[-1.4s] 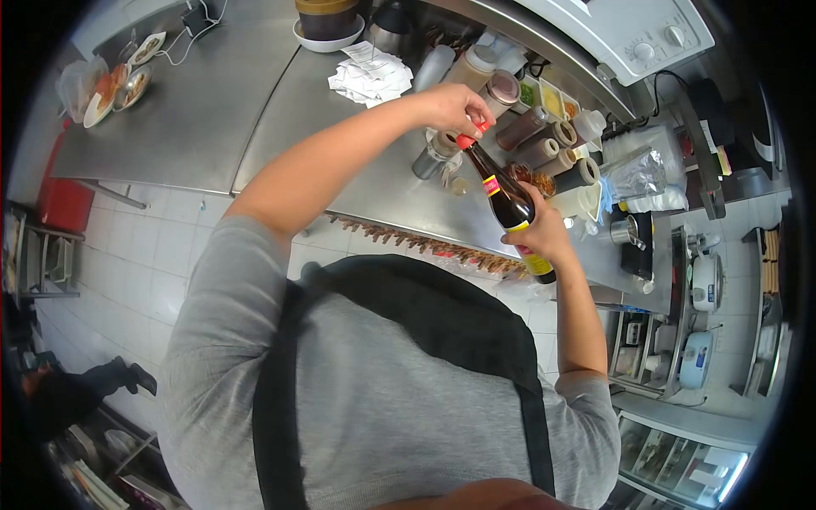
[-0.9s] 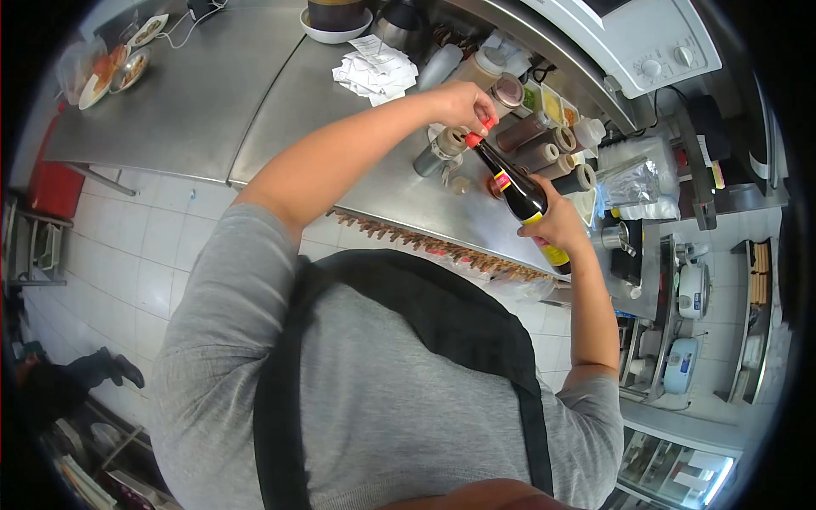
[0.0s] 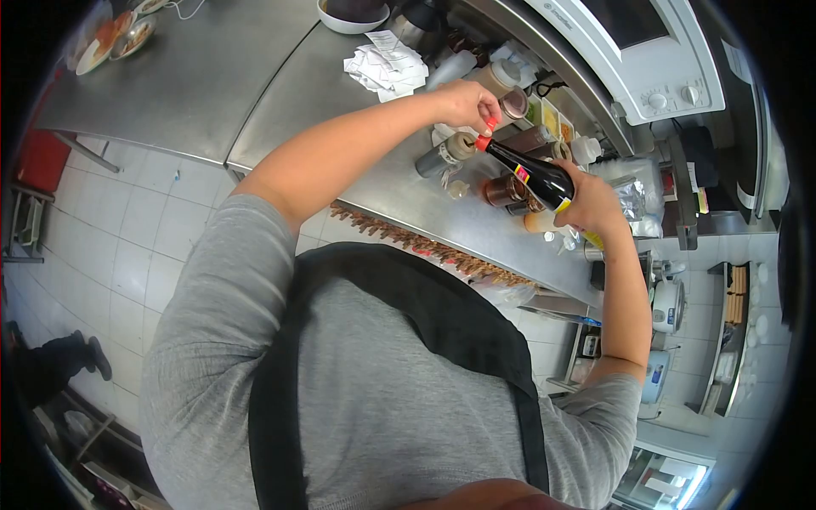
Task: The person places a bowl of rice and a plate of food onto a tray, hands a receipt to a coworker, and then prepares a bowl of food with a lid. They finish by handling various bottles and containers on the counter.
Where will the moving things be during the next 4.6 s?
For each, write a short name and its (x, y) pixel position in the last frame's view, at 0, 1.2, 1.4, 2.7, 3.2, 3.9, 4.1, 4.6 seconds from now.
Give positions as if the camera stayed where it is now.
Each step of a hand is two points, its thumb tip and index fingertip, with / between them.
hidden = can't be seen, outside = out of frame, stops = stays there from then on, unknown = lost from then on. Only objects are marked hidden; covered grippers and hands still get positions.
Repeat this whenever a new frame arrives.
dark glass sauce bottle with red cap and yellow label: (546, 182) (557, 159) (556, 160) (537, 186) (539, 186) (521, 204) (500, 212) (420, 151)
left hand: (485, 135)/(494, 121) (471, 132)/(480, 116) (471, 132)/(481, 116) (485, 141)/(498, 129) (486, 138)/(498, 127) (493, 138)/(500, 127) (494, 143)/(498, 133) (477, 138)/(479, 62)
right hand: (565, 222)/(557, 166) (586, 193)/(560, 135) (586, 191)/(560, 133) (551, 223)/(552, 172) (555, 222)/(553, 170) (521, 241)/(533, 192) (494, 245)/(516, 198) (395, 188)/(449, 137)

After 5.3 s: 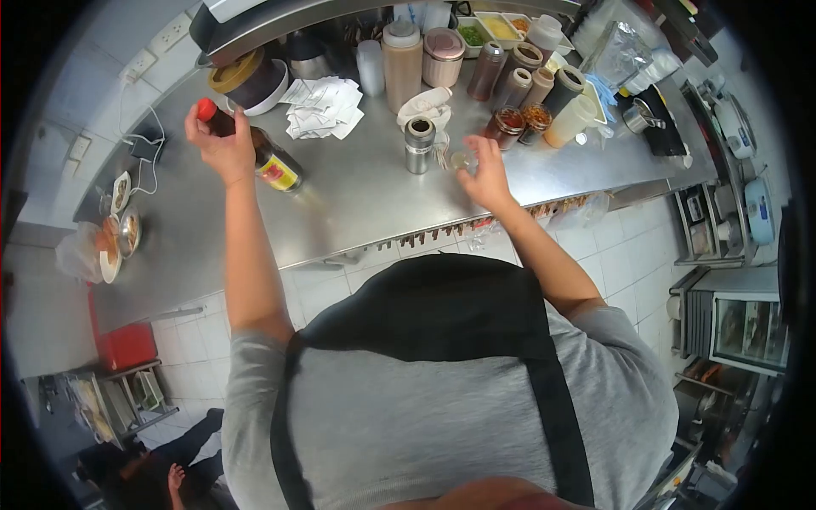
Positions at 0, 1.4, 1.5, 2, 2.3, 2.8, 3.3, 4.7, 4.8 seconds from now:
small squeeze bottle of dark sauce: (418, 145) (451, 105) (467, 95) (481, 92) (483, 90) (481, 91) (481, 96) (373, 121) (373, 121)
translucent squeeze bottle nozzle cap: (462, 161) (555, 111) (558, 106) (487, 74) (490, 72) (489, 74) (489, 77) (369, 104) (369, 104)
left hand: (243, 108)/(196, 110) (470, 116)/(451, 84) (487, 104)/(467, 75) (500, 99)/(476, 74) (502, 100)/(479, 75) (499, 103)/(479, 77) (497, 107)/(480, 80) (444, 146)/(428, 110) (459, 153)/(454, 116)
right hand: (462, 169)/(469, 137) (562, 120)/(554, 89) (565, 118)/(555, 89) (496, 83)/(480, 68) (495, 82)/(494, 67) (493, 83)/(492, 69) (493, 88)/(487, 70) (616, 111)/(621, 94) (608, 107)/(612, 85)

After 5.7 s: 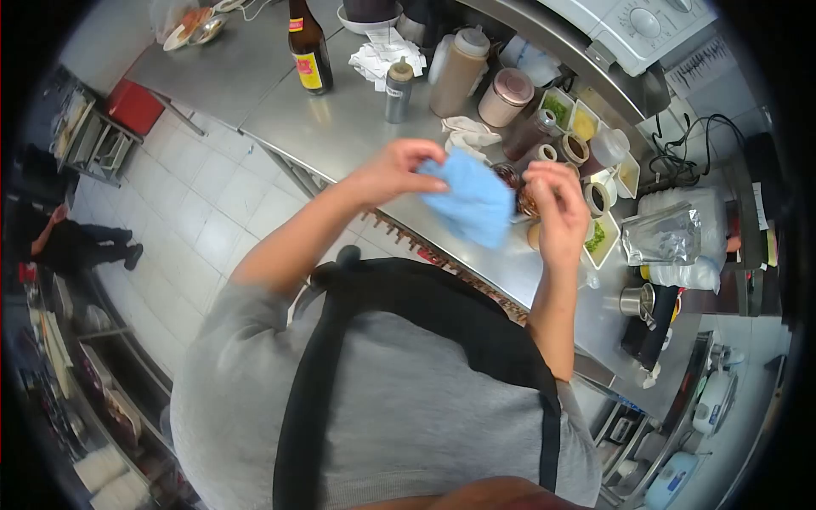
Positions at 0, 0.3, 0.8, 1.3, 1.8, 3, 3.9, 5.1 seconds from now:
small squeeze bottle of dark sauce: (398, 93) (398, 93) (398, 93) (410, 80) (406, 85) (415, 102) (416, 103) (492, 119)
translucent squeeze bottle nozzle cap: (400, 70) (400, 70) (400, 70) hidden hidden (417, 80) (421, 84) (504, 103)
blue cleaning cloth: (472, 198) (375, 130) (365, 129) (412, 74) (408, 83) (412, 123) (404, 126) (365, 172)
off-white rag: (469, 135) (469, 135) (469, 135) (469, 135) (469, 135) (469, 135) (469, 135) (425, 160)
left hand: (442, 185)/(450, 168) (351, 112)/(358, 111) (316, 100)/(325, 89) (395, 54)/(411, 55) (397, 60)/(405, 54) (384, 92)/(389, 87) (392, 79)/(405, 93) (490, 134)/(498, 101)
right hand: (539, 180)/(533, 175) (381, 131)/(382, 121) (424, 155)/(425, 147) (397, 71)/(411, 62) (411, 69)/(417, 62) (393, 116)/(405, 121) (388, 117)/(405, 109) (374, 165)/(384, 150)

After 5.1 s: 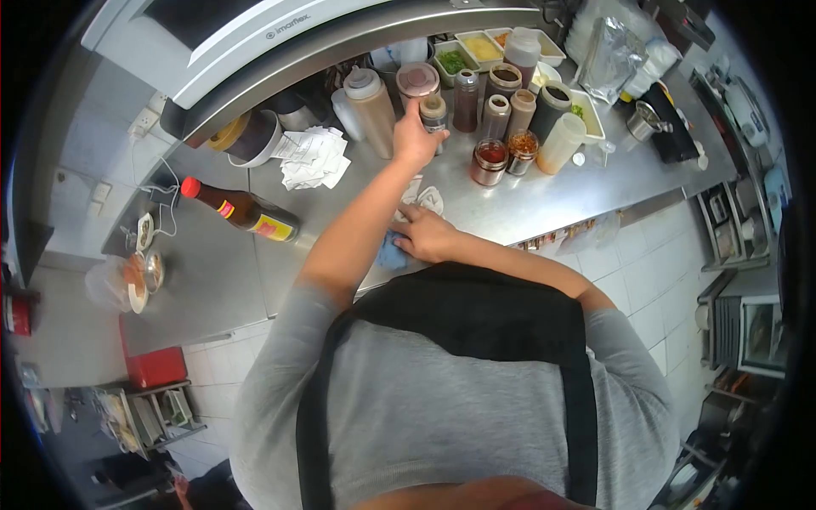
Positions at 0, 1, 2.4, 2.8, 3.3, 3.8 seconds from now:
dark glass sauce bottle with red cap and yellow label: (250, 214) (206, 208) hidden hidden hidden hidden
blue cleaning cloth: (391, 251) (375, 229) (365, 216) (365, 216) (365, 216) hidden
off-white rag: (425, 200) (405, 192) stops
left hand: (448, 135)/(425, 105) (250, 211)/(212, 212) unknown
right hand: (399, 244)/(391, 226) (389, 259)/(366, 224) (530, 219)/(535, 196) (526, 209)/(534, 185) (513, 207)/(522, 183) (510, 210)/(516, 189)

